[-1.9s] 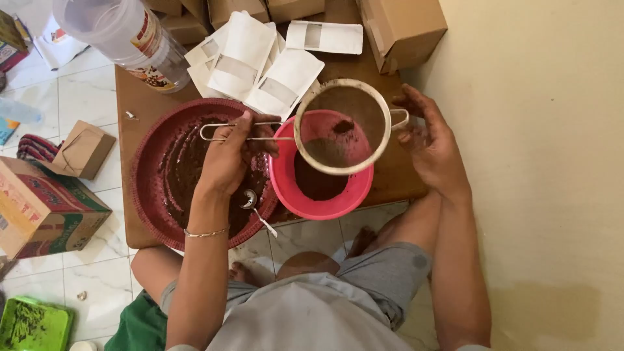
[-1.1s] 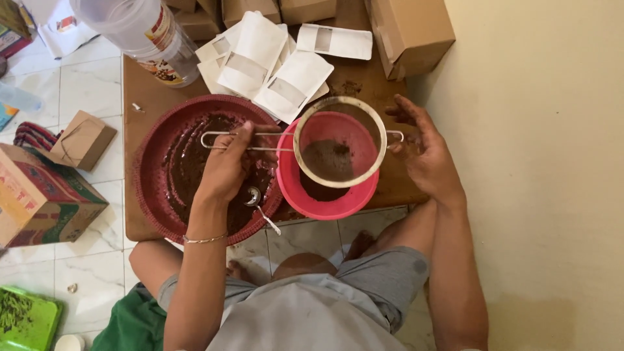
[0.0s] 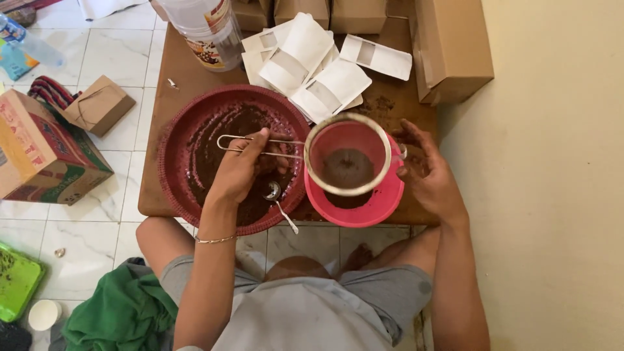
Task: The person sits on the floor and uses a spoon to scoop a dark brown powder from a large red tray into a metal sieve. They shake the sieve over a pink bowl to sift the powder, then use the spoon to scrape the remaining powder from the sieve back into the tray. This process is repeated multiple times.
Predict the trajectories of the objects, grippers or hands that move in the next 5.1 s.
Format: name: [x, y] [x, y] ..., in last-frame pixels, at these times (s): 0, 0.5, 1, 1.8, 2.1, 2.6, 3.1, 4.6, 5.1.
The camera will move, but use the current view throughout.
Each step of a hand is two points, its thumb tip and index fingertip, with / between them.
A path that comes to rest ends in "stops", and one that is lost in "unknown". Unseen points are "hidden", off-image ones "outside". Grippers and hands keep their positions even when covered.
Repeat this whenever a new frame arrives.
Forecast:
metal sieve with wire handle: [347, 155] [327, 156] [257, 181] [175, 197] [186, 201] [192, 180] [199, 180] [186, 193] [193, 180]
metal spoon: [280, 206] [280, 206] [280, 206] [256, 209] [243, 210] [225, 181] [224, 175] [249, 143] [239, 140]
left hand: [262, 130]/[281, 139] [245, 143]/[267, 144] [194, 213]/[217, 203] [118, 248]/[139, 232] [125, 245]/[153, 235] [143, 220]/[164, 204] [148, 218]/[169, 202] [131, 234]/[158, 220] [142, 222]/[162, 207]
right hand: [390, 170]/[402, 121] [375, 186]/[386, 151] [313, 258]/[313, 247] [279, 234]/[282, 235] [269, 232]/[267, 234] [259, 216]/[257, 201] [261, 208]/[258, 193] [278, 145]/[274, 141] [270, 153]/[262, 146]

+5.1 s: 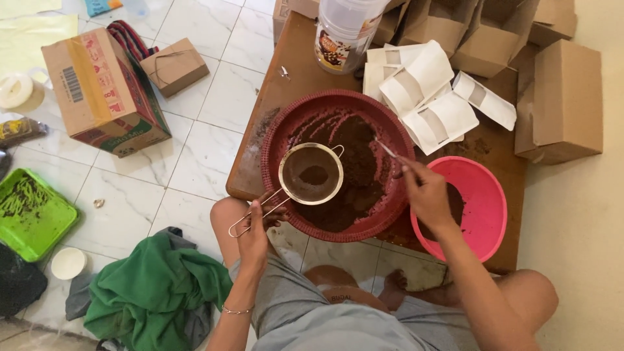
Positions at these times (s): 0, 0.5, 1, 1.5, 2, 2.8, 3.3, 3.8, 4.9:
metal sieve with wire handle: [311, 174] [311, 175] [315, 173] [323, 170] [316, 179] [315, 175] stops
metal spoon: [386, 149] [382, 155] [393, 152] [370, 154] [371, 118] [393, 167] [391, 159] [390, 162] [385, 169]
left hand: [253, 202]/[269, 192] [252, 202]/[269, 193] [257, 201]/[274, 190] [263, 196]/[281, 184] [255, 206]/[273, 196] [257, 200]/[273, 191] [257, 199]/[275, 192] [259, 201]/[276, 191] [259, 197]/[282, 197]
right hand: [405, 169]/[395, 160] [401, 179]/[394, 170] [413, 175]/[404, 165] [394, 189]/[388, 175] [385, 136]/[380, 127] [404, 183]/[395, 172] [410, 177]/[401, 170] [401, 177]/[393, 167] [400, 188]/[395, 179]

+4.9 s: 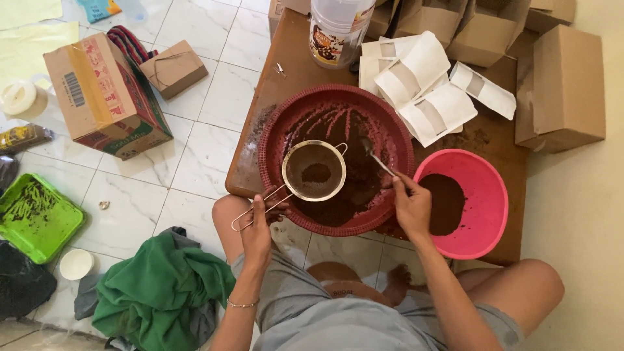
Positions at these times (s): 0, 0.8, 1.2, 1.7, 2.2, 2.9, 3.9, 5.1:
metal sieve with wire handle: [314, 171] [319, 169] [304, 166] [307, 168] [316, 176] [323, 183] [331, 186] [341, 177]
metal spoon: [380, 163] [384, 131] [371, 123] [394, 158] [389, 138] [393, 131] [398, 157] [394, 190]
left hand: [254, 194]/[278, 193] [256, 195]/[274, 187] [243, 197]/[262, 190] [250, 198]/[270, 196] [252, 205]/[273, 200] [257, 208]/[279, 199] [260, 205]/[281, 199] [276, 200]/[291, 192]
right hand: [396, 182]/[390, 173] [398, 148]/[393, 137] [383, 142]/[375, 131] [401, 171]/[397, 164] [403, 153]/[392, 128] [396, 148]/[395, 126] [405, 178]/[404, 165] [400, 215]/[400, 200]

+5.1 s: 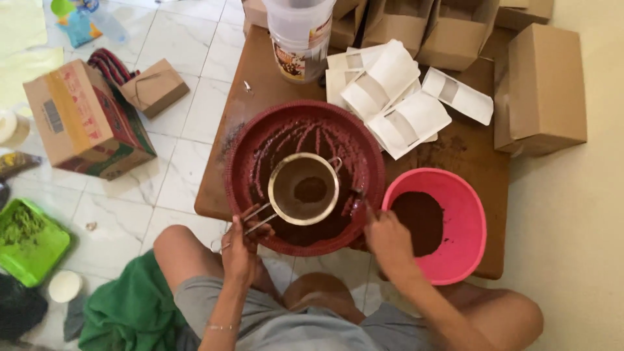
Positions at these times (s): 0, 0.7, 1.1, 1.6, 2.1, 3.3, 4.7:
metal sieve with wire handle: [303, 189] [302, 187] [295, 174] [286, 167] [282, 158] [262, 143] [255, 118]
metal spoon: [361, 200] [364, 162] [344, 215] [359, 169] [357, 189] [341, 220] [322, 138]
left hand: [233, 217]/[253, 206] [229, 228]/[249, 213] [228, 210]/[247, 197] [216, 201]/[238, 189] [212, 173]/[236, 167] [194, 162]/[215, 166] [183, 137]/[208, 131]
right hand: [366, 226]/[367, 209] [372, 182]/[369, 168] [362, 235]/[355, 226] [373, 194]/[367, 176] [370, 209]/[365, 195] [355, 245]/[355, 236] [333, 149]/[331, 139]

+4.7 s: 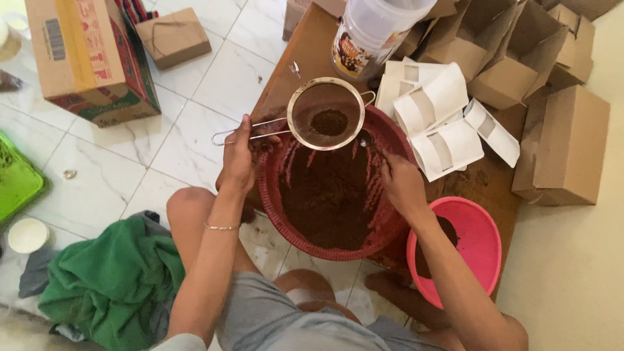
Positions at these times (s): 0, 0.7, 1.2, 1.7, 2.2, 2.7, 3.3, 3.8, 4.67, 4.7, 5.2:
metal sieve with wire handle: [326, 114] [347, 110] [345, 109] [347, 107] [353, 108] [357, 110] [356, 111] [356, 112] [354, 101] [355, 103] [356, 109]
metal spoon: [373, 148] [362, 157] [304, 198] [349, 153] [351, 150] [321, 211] [316, 160] [357, 154] [368, 141] [367, 141] [337, 186]
left hand: [244, 115]/[268, 113] [266, 99]/[291, 102] [267, 98]/[291, 100] [268, 97]/[295, 99] [272, 98]/[298, 100] [275, 99]/[300, 102] [275, 99]/[301, 100] [275, 99]/[301, 100] [275, 97]/[296, 95] [275, 97]/[301, 98] [274, 98]/[301, 101]
right hand: [385, 162]/[380, 151] [366, 174]/[363, 165] [335, 204]/[322, 199] [348, 163]/[347, 155] [356, 169]/[351, 159] [355, 225]/[337, 214] [341, 178]/[327, 166] [363, 170]/[360, 159] [370, 149]/[368, 143] [367, 148]/[366, 144] [362, 193]/[355, 190]

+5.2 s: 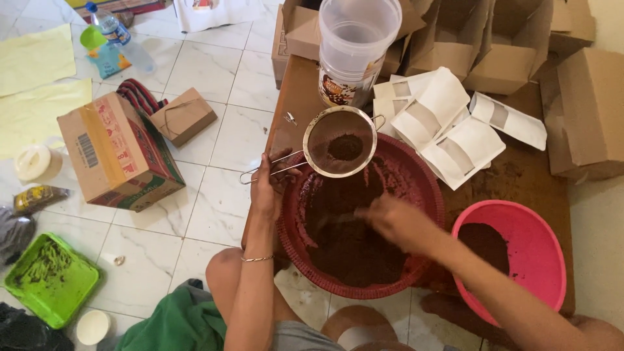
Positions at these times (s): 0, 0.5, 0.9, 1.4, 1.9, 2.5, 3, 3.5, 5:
metal sieve with wire handle: [340, 141] [339, 140] [338, 141] [336, 147] [333, 146] [334, 151] [334, 152] [331, 152] [334, 159]
metal spoon: [345, 217] [321, 215] [384, 178] [400, 236] [393, 167] [395, 251] [399, 263] [405, 259] [397, 249]
right hand: [372, 219]/[366, 217] [347, 222]/[334, 217] [396, 194]/[391, 188] [409, 251]/[409, 247] [405, 188]/[399, 173] [414, 273]/[410, 264] [417, 296]/[411, 266] [417, 299]/[421, 272] [415, 291]/[407, 264]

